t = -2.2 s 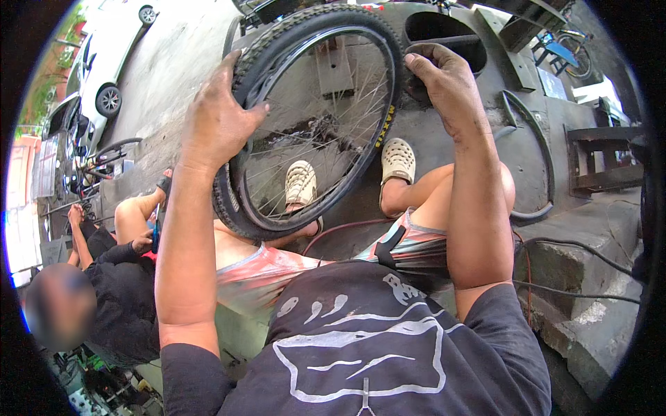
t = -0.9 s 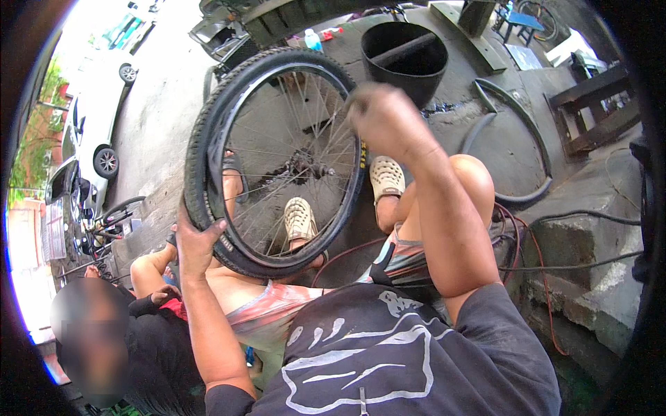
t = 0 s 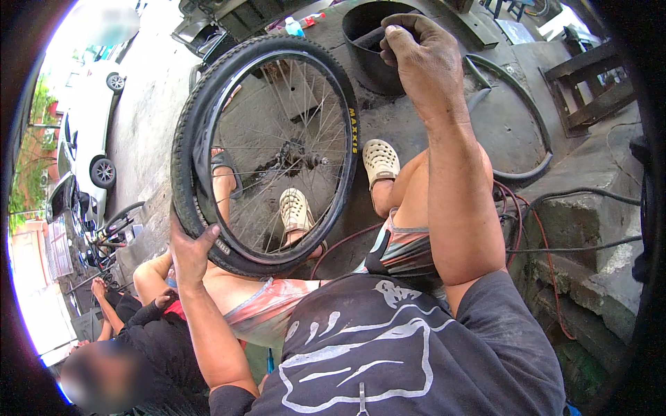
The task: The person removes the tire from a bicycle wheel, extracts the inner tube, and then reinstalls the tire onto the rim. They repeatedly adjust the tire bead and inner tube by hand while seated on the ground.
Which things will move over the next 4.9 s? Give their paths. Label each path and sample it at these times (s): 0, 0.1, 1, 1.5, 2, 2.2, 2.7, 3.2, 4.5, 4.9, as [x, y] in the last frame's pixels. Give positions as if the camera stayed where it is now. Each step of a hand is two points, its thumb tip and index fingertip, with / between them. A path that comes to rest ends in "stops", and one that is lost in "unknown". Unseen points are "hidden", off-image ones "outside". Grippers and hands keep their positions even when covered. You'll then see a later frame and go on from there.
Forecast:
spoked bicycle wheel rim: [292, 156] [285, 156] [330, 163] [265, 176] [167, 231] [255, 197] [256, 174] [273, 171] [317, 153] [319, 165]
black knobby Maxxis tire: [189, 130] [200, 131] [436, 136] [348, 118] hidden hidden [208, 64] [247, 97] [231, 117] [263, 112]
deflated black inner tube: [205, 146] [218, 146] hidden hidden [288, 349] [382, 321] [266, 217] [282, 200] [311, 217] [311, 212]
left hand: [219, 225]/[188, 195] [234, 234]/[195, 196] [382, 281]/[369, 197] [371, 323]/[332, 213] [166, 148]/[129, 145] [175, 147]/[170, 121] [158, 184]/[141, 162] [237, 139]/[218, 99] [229, 197]/[202, 183] [229, 196]/[201, 162]
right hand: [392, 30]/[384, 27] [382, 32]/[380, 30] [454, 36]/[426, 55] outside/[307, 23] unknown

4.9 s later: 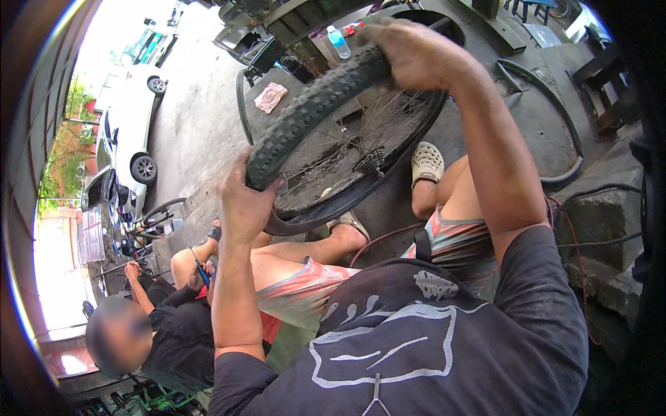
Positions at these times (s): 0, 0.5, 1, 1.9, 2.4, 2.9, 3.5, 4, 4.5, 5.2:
spoked bicycle wheel rim: [362, 154] [378, 152] [379, 149] [382, 137] [433, 168] [448, 165] [449, 153] [453, 153] [451, 155] [454, 149]
black knobby Maxxis tire: [312, 106] [303, 132] [312, 124] [330, 119] [479, 260] [463, 287] [474, 293] [477, 270] [471, 270] [468, 262]
left hand: [279, 180]/[255, 148] [298, 169]/[275, 129] [290, 198]/[264, 178] [315, 220]/[300, 194] [400, 263]/[402, 228] [352, 172]/[361, 185] [361, 183]/[349, 184] [366, 205]/[359, 182] [365, 213]/[356, 189] [356, 192]/[349, 169]
right hand: [378, 85]/[354, 44] [342, 122]/[305, 98] [360, 108]/[325, 79] [405, 68]/[398, 39] [407, 175]/[395, 186] [417, 162]/[397, 159] [416, 155]/[397, 157] [439, 163]/[416, 162] [434, 161]/[411, 161] [433, 154]/[419, 151]

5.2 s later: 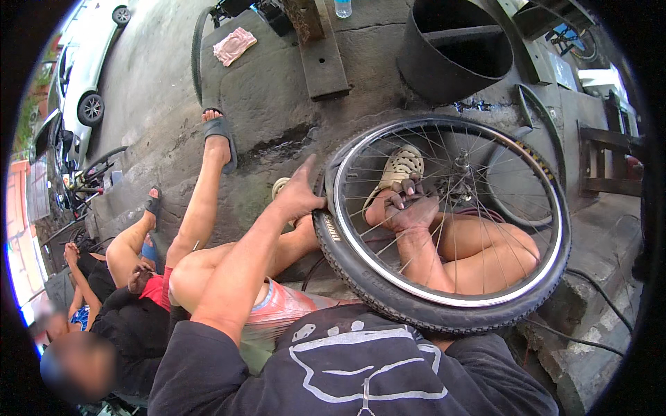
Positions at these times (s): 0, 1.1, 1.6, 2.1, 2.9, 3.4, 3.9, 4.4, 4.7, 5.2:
spoked bicycle wheel rim: [458, 187] [462, 173] [455, 174] [444, 180] [453, 194] [442, 184] [436, 187] [437, 185] [438, 182] [441, 180]
black knobby Maxxis tire: [437, 315] [421, 345] [423, 348] [412, 314] [425, 276] [396, 278] [392, 278] [391, 278] [395, 278] [396, 282]
left hand: [326, 201]/[321, 164] [339, 188]/[337, 168] [338, 200]/[337, 175] [318, 189]/[307, 164] [329, 193]/[322, 184] [329, 200]/[317, 198] [320, 191]/[312, 193] [319, 192]/[311, 194] [319, 196]/[312, 195] [343, 222]/[325, 223]
right hand: [430, 181]/[417, 175] [442, 174]/[416, 167] [432, 176]/[403, 171] [421, 180]/[400, 172] [373, 240]/[365, 221] [338, 197]/[335, 194] [331, 204]/[328, 194] [328, 209]/[326, 202] [338, 215]/[334, 205] [339, 206]/[337, 195]

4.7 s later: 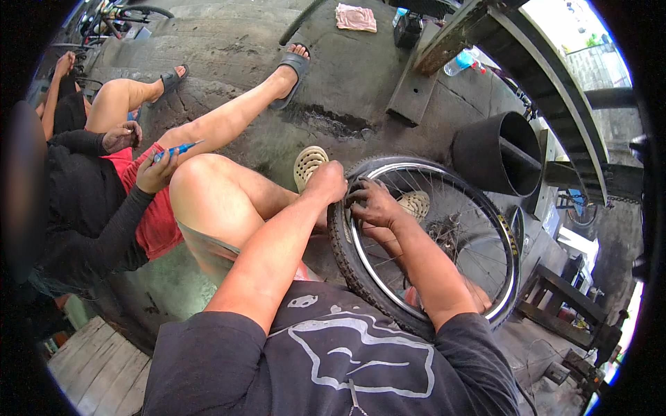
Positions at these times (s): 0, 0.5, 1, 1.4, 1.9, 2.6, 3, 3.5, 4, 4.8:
spoked bicycle wheel rim: [442, 231] [441, 231] [441, 231] [441, 233] [441, 235] [490, 270] [423, 174] [426, 208] [433, 208] [419, 206]
black knobby Maxxis tire: [366, 286] [361, 290] [358, 287] [357, 289] [376, 285] [401, 275] [417, 97] [418, 153] [438, 155] [436, 123]
deflated black inner tube: hidden hidden hidden hidden hidden hidden [476, 117] [466, 169] [464, 176] [468, 180]
left hand: [344, 183]/[336, 179] [348, 216]/[325, 208] [328, 215]/[323, 211] [330, 215]/[325, 214] [350, 218]/[359, 222] [436, 211]/[434, 90] [370, 187]/[391, 86] [371, 228]/[406, 167] [402, 217]/[424, 129] [395, 157]/[400, 110]
right hand: [352, 209]/[350, 198] [354, 202]/[355, 192] [349, 214]/[340, 207] [343, 207]/[346, 191] [362, 238]/[370, 224] [444, 85]/[421, 97] [388, 153]/[384, 141] [395, 205]/[390, 191] [416, 190]/[391, 188] [415, 199]/[408, 191]

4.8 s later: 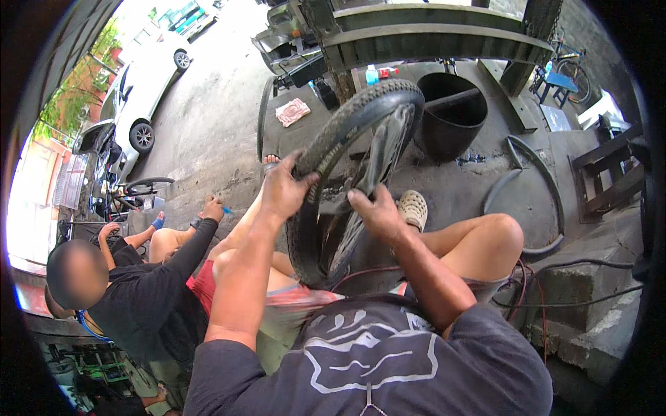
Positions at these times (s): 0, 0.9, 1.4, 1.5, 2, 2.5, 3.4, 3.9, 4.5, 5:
spoked bicycle wheel rim: [364, 192] [380, 183] [377, 198] [384, 197] [396, 188] [402, 179] [406, 179] [371, 180] [375, 184] [403, 142]
black knobby Maxxis tire: [328, 140] [345, 158] [341, 133] [346, 131] [277, 125] [332, 129] [291, 149] [259, 149] [263, 151] [281, 150]
deflated black inner tube: [383, 151] [391, 139] [402, 155] [409, 153] [440, 139] [454, 127] [457, 71] [392, 106] [408, 102] outside
left hand: [319, 176]/[306, 151] [337, 237]/[338, 208] [318, 187]/[305, 177] [315, 177]/[302, 169] [269, 174]/[254, 161] [333, 178]/[333, 154] [308, 199]/[288, 163] [283, 205]/[245, 180] [279, 194]/[255, 168] [299, 193]/[280, 161]
right hand: [350, 189]/[357, 190] [359, 184]/[354, 171] [355, 204]/[356, 187] [366, 205]/[367, 189] [418, 197]/[414, 187] [432, 179]/[427, 174] [458, 118]/[448, 114] [391, 169]/[391, 160] [405, 145]/[402, 143] unknown

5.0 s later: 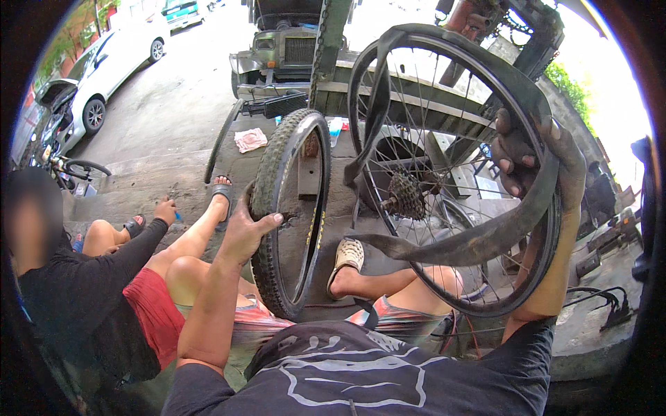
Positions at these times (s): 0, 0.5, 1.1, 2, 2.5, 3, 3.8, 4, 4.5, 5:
spoked bicycle wheel rim: [421, 187] [368, 217] [327, 243] [368, 202] [446, 177] [408, 208] [402, 197] [370, 213] [312, 157] [286, 163]
black knobby Maxxis tire: [273, 172] [252, 161] [266, 292] stops
deflated black inner tube: [526, 104] [404, 151] [340, 191] [320, 123] [413, 57] [389, 119] [392, 116] [386, 128] [401, 99] [394, 94]
left hand: [282, 216]/[262, 182] [267, 194]/[231, 163] [283, 196]/[262, 157] [239, 137]/[239, 133] [259, 133]/[254, 123] [286, 178]/[280, 165] [289, 173]/[287, 111] [337, 143]/[354, 99] [299, 47]/[318, 29] [243, 42]/[258, 18]
right hand: [548, 117]/[496, 118] [404, 189]/[394, 180] [350, 258]/[346, 241] [408, 177]/[406, 161] [523, 113]/[522, 86] [467, 162]/[469, 152] [452, 155]/[450, 148] [423, 161]/[418, 152] [423, 193]/[428, 184] [439, 207]/[443, 204]

